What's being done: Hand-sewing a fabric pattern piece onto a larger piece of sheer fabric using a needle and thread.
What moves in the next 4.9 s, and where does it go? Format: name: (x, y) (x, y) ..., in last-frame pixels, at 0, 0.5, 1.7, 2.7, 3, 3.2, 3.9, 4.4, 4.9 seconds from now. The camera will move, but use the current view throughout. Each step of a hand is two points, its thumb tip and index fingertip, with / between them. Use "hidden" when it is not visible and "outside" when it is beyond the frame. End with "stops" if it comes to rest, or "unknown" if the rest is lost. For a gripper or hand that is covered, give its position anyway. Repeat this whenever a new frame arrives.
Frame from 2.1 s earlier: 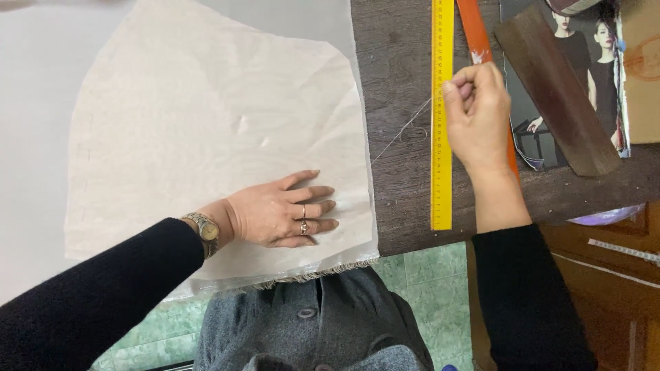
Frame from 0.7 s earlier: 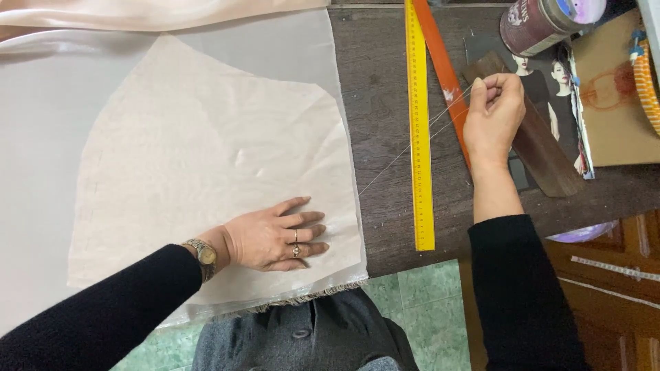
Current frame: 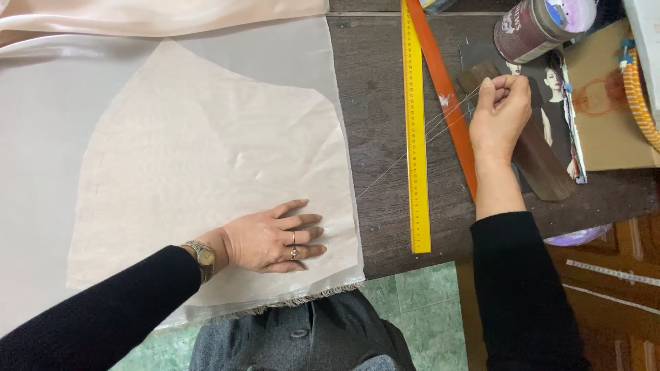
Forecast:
sewing needle with white thread: (485, 81) (481, 78) (351, 215) (333, 220) (334, 217) stops
left hand: (305, 271)/(322, 250) (304, 270)/(321, 249) (300, 232)/(320, 211) (303, 234)/(324, 217) stops
right hand: (491, 83)/(495, 87) (486, 79)/(490, 84) (350, 219)/(351, 217) (335, 231)/(335, 230) (335, 227)/(336, 226) (333, 226)/(334, 225) (332, 220)/(335, 219) stops

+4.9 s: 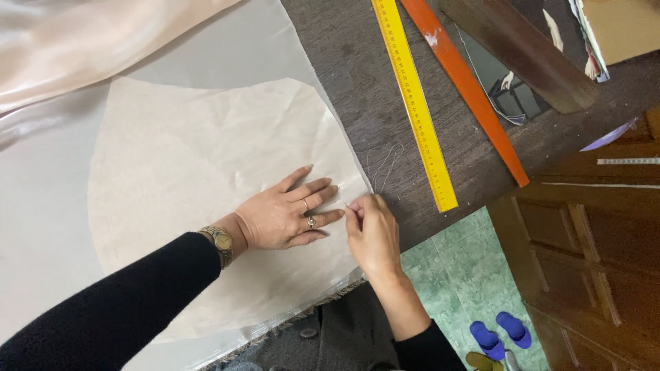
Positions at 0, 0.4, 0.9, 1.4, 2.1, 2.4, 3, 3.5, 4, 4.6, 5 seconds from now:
sewing needle with white thread: (345, 205) (341, 192) (335, 169) (374, 102) (348, 163) (345, 178) (372, 95) (414, 42) (440, 24) (456, 14) (453, 17)
right hand: (347, 211)/(352, 210) (344, 191)/(350, 186) (337, 170)/(338, 169) (374, 109)/(369, 109) (356, 167)/(342, 164) (350, 183)/(347, 179) (375, 92)/(381, 89) (417, 41)/(423, 44) (444, 22)/(449, 28) (462, 12)/(465, 18) (457, 16)/(462, 18)

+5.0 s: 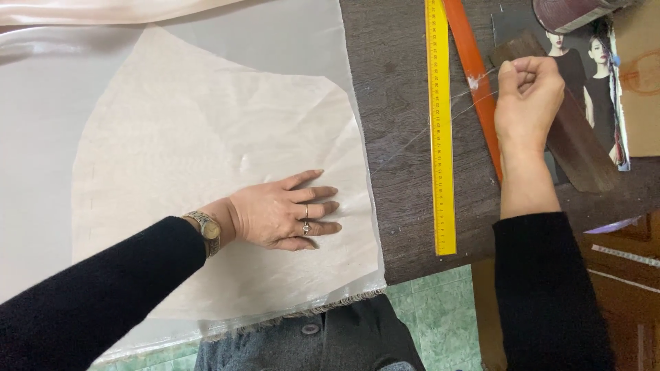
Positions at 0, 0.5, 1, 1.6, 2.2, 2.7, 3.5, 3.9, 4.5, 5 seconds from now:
sewing needle with white thread: (504, 64) (469, 122) (371, 198) (350, 204) (344, 199) (342, 198) (342, 198) (341, 193) (340, 183) (332, 171)
left hand: (313, 248)/(340, 228) (350, 266)/(375, 219) (321, 219)/(340, 193) (318, 224)/(337, 200) (318, 224)/(336, 201) (317, 224)/(337, 200) (315, 224)/(335, 201) (315, 225)/(332, 201) (313, 225)/(332, 202) (312, 223)/(325, 202)
right hand: (508, 64)/(513, 67) (465, 127)/(480, 80) (370, 203)/(373, 200) (352, 211)/(353, 210) (348, 212)/(351, 210) (345, 205)/(348, 203) (345, 204)/(348, 202) (343, 200)/(348, 197) (343, 194)/(352, 191) (337, 172)/(341, 173)

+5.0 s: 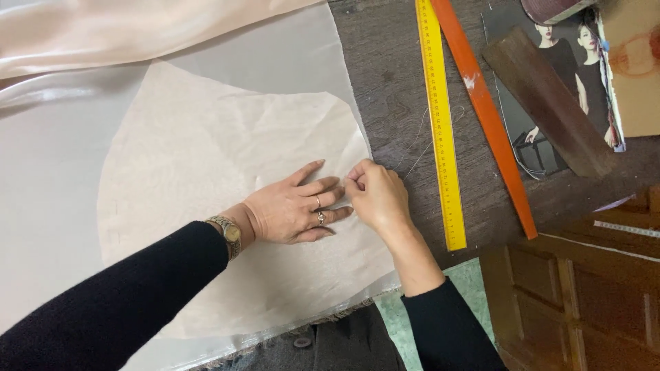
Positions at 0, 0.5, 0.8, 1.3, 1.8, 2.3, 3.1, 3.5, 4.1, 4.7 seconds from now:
sewing needle with white thread: (343, 182) (593, 30) (362, 164) (374, 139) (461, 69) (491, 57) (516, 53) (524, 56) (386, 179) (361, 186)
left hand: (331, 235)/(341, 214) (330, 235)/(350, 209) (332, 235)/(347, 211) (331, 236)/(347, 212) (331, 235)/(347, 211) (329, 235)/(350, 210) (330, 238)/(350, 212) (329, 238)/(351, 212) (329, 201)/(340, 159) (336, 216)/(348, 189)
right hand: (349, 183)/(352, 183) (582, 38)/(590, 37) (367, 174)/(354, 166) (382, 133)/(381, 133) (467, 67)/(473, 71) (494, 56)/(499, 63) (523, 54)/(526, 59) (535, 57)/(519, 54) (395, 176)/(386, 172) (365, 194)/(364, 192)

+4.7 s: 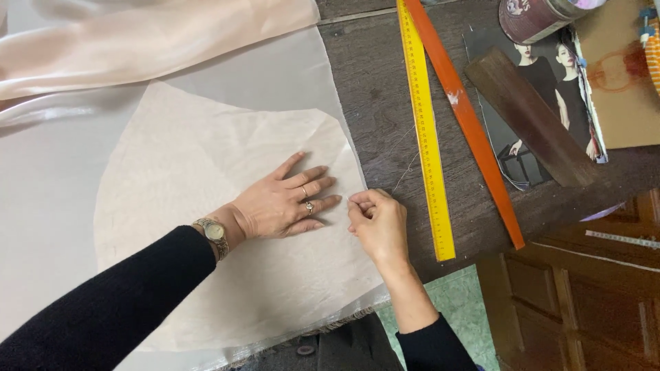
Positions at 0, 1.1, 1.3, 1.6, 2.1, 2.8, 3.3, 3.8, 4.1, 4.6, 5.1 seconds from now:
sewing needle with white thread: (349, 198) (342, 193) (344, 193) (344, 192) (345, 193) (341, 191) (341, 190) (340, 191) (340, 190) (333, 177) (330, 167)
right hand: (353, 206)/(351, 203) (345, 200)/(342, 199) (347, 204)/(345, 203) (347, 200)/(344, 199) (349, 203)/(348, 199) (344, 198)/(344, 195) (346, 197)/(345, 193) (348, 197)/(346, 192) (344, 197)/(345, 193) (335, 180)/(340, 174) (331, 168)/(334, 168)

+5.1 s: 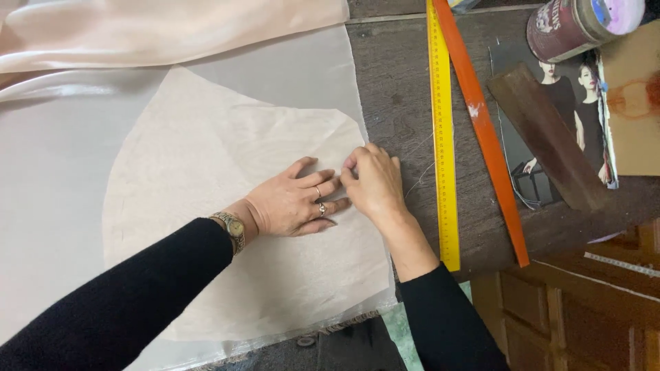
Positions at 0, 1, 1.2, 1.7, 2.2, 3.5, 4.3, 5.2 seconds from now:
sewing needle with white thread: (343, 169) (411, 105) (452, 103) (352, 173) (434, 114) (435, 112) (461, 102) (406, 160)
left hand: (333, 226)/(339, 204) (335, 224)/(346, 201) (334, 225)/(346, 202) (334, 225)/(345, 202) (333, 226)/(347, 204) (335, 227)/(347, 203) (334, 225)/(344, 200) (334, 188)/(343, 144)
right hand: (345, 170)/(348, 170) (419, 98)/(421, 96) (446, 113)/(452, 87) (356, 177)/(358, 175) (436, 115)/(438, 108) (438, 110)/(443, 112) (467, 104)/(460, 102) (410, 165)/(412, 153)

